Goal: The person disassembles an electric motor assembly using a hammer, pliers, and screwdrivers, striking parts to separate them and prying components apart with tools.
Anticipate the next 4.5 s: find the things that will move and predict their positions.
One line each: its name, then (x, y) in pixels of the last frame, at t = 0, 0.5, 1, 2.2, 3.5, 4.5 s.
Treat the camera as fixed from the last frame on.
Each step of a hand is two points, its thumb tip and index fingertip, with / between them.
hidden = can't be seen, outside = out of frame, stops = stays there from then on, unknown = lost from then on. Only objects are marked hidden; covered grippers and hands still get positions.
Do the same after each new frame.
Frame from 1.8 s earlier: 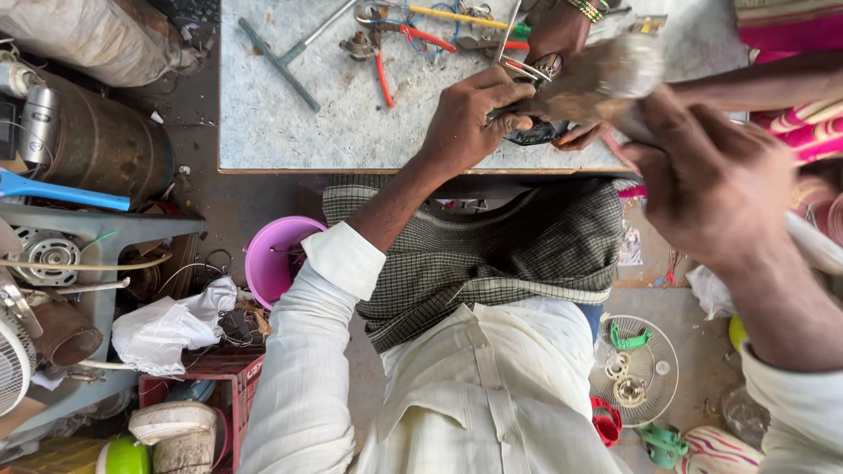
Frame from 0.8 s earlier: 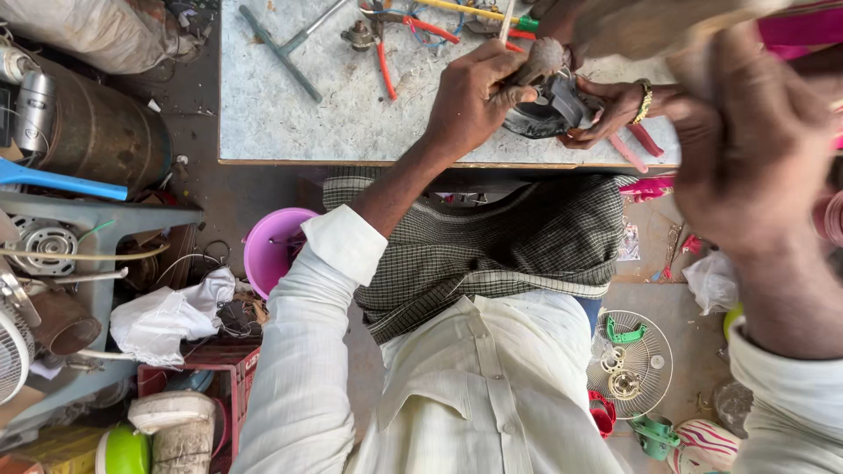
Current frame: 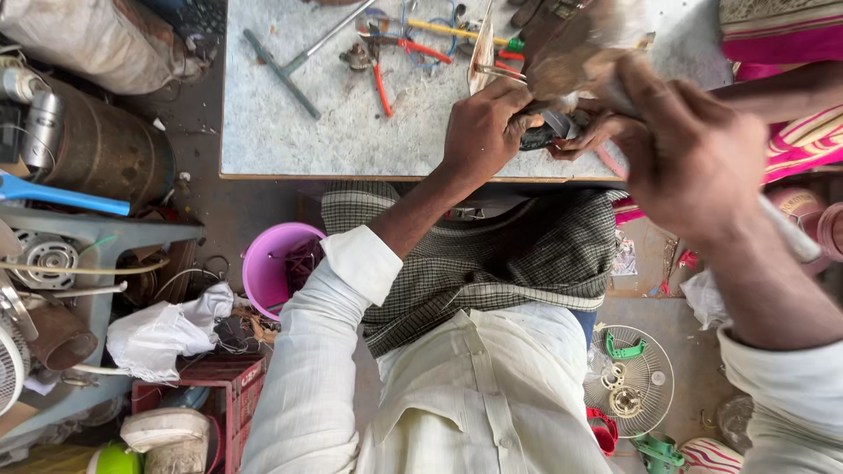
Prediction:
rusty sledge hammer: (626, 86) (645, 47) (640, 48) (625, 109) (619, 114) (621, 122)
steel chisel: (530, 83) (533, 80) (523, 90) (478, 107) (495, 77) (517, 52)
left hand: (543, 119)/(532, 92) (536, 100)/(520, 71) (513, 106)/(515, 77) (501, 126)/(482, 106) (514, 105)/(497, 73) (529, 85)/(523, 22)
right hand: (632, 107)/(651, 42) (646, 103)/(663, 38) (648, 96)/(674, 36) (619, 144)/(643, 105) (615, 148)/(639, 116) (616, 158)/(641, 123)

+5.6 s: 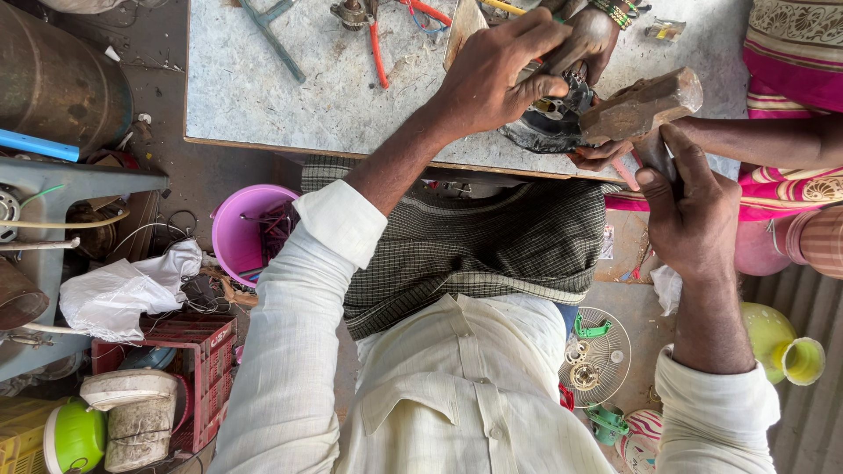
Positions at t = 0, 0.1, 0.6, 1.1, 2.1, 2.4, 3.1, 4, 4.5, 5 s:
rusty sledge hammer: (648, 128) (646, 129) (683, 69) outside hidden hidden hidden hidden hidden outside
steel chisel: (560, 55) (560, 63) (551, 40) (541, 51) (556, 43) (554, 38) (549, 50) (526, 63) (524, 52) (538, 76)
left hand: (570, 99)/(571, 31) (563, 108)/(559, 48) (556, 90)/(538, 40) (559, 86)/(537, 38) (563, 80)/(560, 42) (561, 74)/(557, 29) (554, 78)/(553, 43) (536, 81)/(537, 54) (537, 61)/(536, 42) (550, 72)/(554, 58)
right hand: (639, 169)/(670, 131) (639, 170)/(669, 132) (674, 116)/(715, 71) (670, 55)/(706, 25) (784, 10)/(758, 76) outside/(774, 65) outside/(708, 51) outside/(700, 36) outside/(650, 4) outside/(631, 2)

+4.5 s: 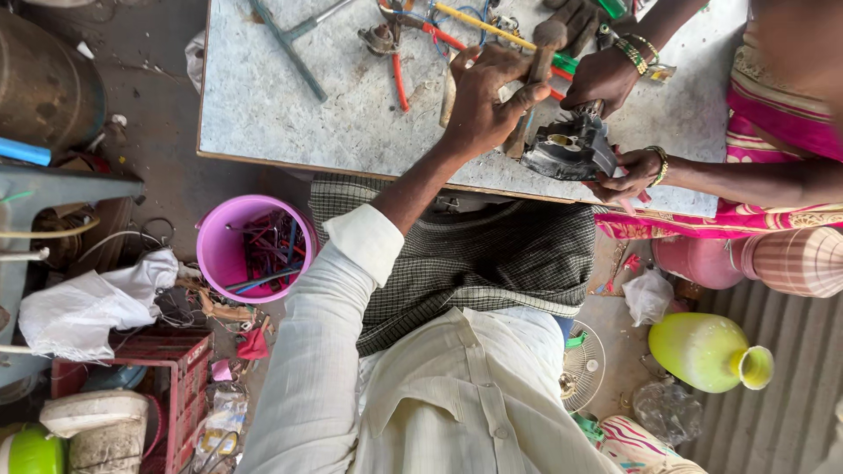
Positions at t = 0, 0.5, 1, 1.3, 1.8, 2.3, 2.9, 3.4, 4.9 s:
rusty sledge hammer: hidden (578, 27) (571, 26) (567, 25) (578, 36) (639, 91) (454, 198) (427, 147) (440, 150)
steel chisel: (535, 86) (543, 105) (543, 101) (542, 104) (530, 115) (463, 57) (391, 101) (375, 84) (416, 82)
black motor housing with rotor: (569, 145) (569, 145) (569, 145) (569, 145) (569, 145) (569, 145) (569, 145) (569, 145) (667, 151)
rusty metal plate with slotted bracket: (450, 92) (450, 92) (450, 92) (450, 92) (450, 92) (450, 92) (450, 92) (450, 92) (560, 144)
left hand: (549, 95)/(545, 77) (557, 105)/(558, 91) (561, 104)/(557, 87) (557, 105)/(553, 90) (541, 98)/(536, 84) (447, 36)/(450, 32) (384, 133)/(398, 114) (368, 111)/(383, 102) (489, 146)/(481, 103)
right hand: (645, 27)/(662, 55) (629, 35)/(645, 52) (630, 45)/(638, 54) (631, 42)/(638, 46) (617, 55)/(608, 48) (649, 150)/(659, 113) (462, 217)/(439, 185) (428, 189)/(413, 161) (611, 226)/(617, 216)

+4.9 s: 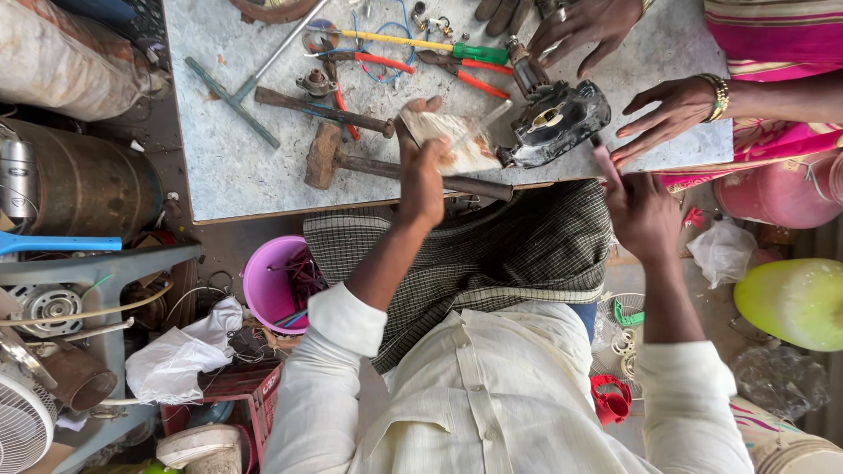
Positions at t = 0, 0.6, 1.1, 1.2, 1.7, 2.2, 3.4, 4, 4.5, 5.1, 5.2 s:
black motor housing with rotor: (557, 122) (574, 127) (606, 121) (618, 119) (618, 110) (609, 133) (595, 118) (611, 130) (623, 113) (636, 147) (635, 156)
rusty metal plate with slotted bracket: (452, 142) (463, 163) (492, 175) (508, 178) (598, 196) (621, 232) (611, 214) (571, 220) (528, 220) (486, 195) (483, 195)
pliers with pink and red handles: (606, 163) (567, 261) (542, 242) (545, 243) (573, 256) (693, 258) (693, 228) (643, 248) (548, 295) (549, 284) (554, 279)
left hand: (442, 145)/(427, 103) (451, 171)/(434, 131) (479, 211)/(451, 146) (503, 218)/(471, 154) (559, 206)/(567, 207) (596, 274)/(602, 266) (537, 149)/(522, 167) (506, 138)/(507, 127) (545, 118)/(543, 87) (609, 117)/(588, 121) (614, 132)/(592, 132)
right hand: (616, 190)/(624, 177) (548, 272)/(546, 262) (535, 273)/(519, 257) (537, 273)/(522, 256) (557, 267)/(562, 246) (630, 274)/(639, 256) (639, 251)/(641, 231) (602, 260)/(605, 251) (541, 272)/(541, 275) (545, 280)/(522, 277) (543, 276)/(527, 274)

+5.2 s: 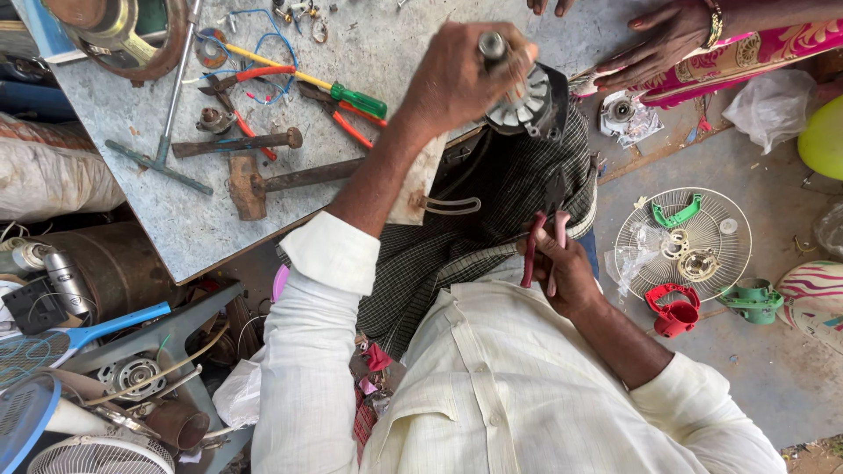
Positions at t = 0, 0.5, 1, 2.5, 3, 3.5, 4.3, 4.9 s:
black motor housing with rotor: (524, 97) (539, 109) (524, 106) (457, 103) (456, 106) (452, 106) (448, 89) (448, 89)
rusty metal plate with slotted bracket: (419, 182) (441, 221) (442, 222) (513, 196) (514, 197) (515, 189) (520, 194) (506, 177)
pliers with pink and red handles: (548, 230) (564, 182) (592, 78) (459, 40) (461, 43) (466, 33) (611, 185) (637, 208)
left hand: (534, 60)/(523, 64) (579, 133)/(550, 86) (530, 133)/(504, 68) (483, 194)/(460, 158) (466, 182)/(456, 166) (468, 176)/(455, 161) (464, 187)/(456, 165) (397, 161)/(375, 145)
right hand: (540, 229)/(528, 230) (539, 185)/(545, 180) (532, 108)/(588, 70) (475, 96)/(458, 34) (480, 97)/(461, 37) (469, 90)/(460, 29) (615, 207)/(606, 173) (627, 237)/(630, 219)

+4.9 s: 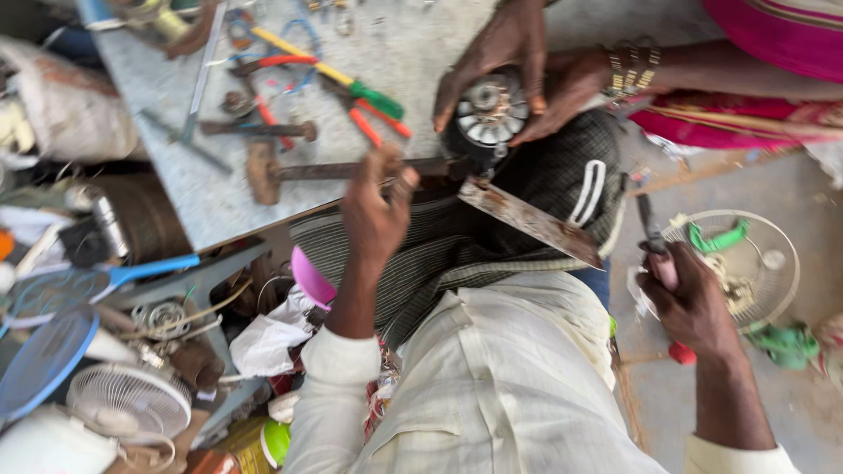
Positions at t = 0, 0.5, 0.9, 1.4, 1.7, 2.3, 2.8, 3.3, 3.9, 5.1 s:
pliers with pink and red handles: (657, 250) (666, 248) (663, 238) (640, 244) (634, 247) (618, 253) (612, 256) (607, 246) (611, 254) (454, 272)
large green-handled screwdriver: hidden hidden hidden hidden hidden hidden outside outside outside (312, 229)
left hand: (412, 169)/(393, 149) (216, 150)/(202, 138) (195, 141)/(181, 129) (298, 132)/(281, 113) (315, 143)/(301, 115) (318, 120)/(324, 95) (326, 86)/(326, 64) outside outside (322, 236)/(290, 217)
right hand: (641, 278)/(648, 260) (649, 270)/(653, 255) (647, 264)/(654, 246) (628, 267)/(628, 245) (619, 272)/(627, 250) (610, 279)/(618, 243) (606, 279)/(614, 242) (603, 269)/(610, 233) (607, 279)/(614, 246) (476, 296)/(459, 248)

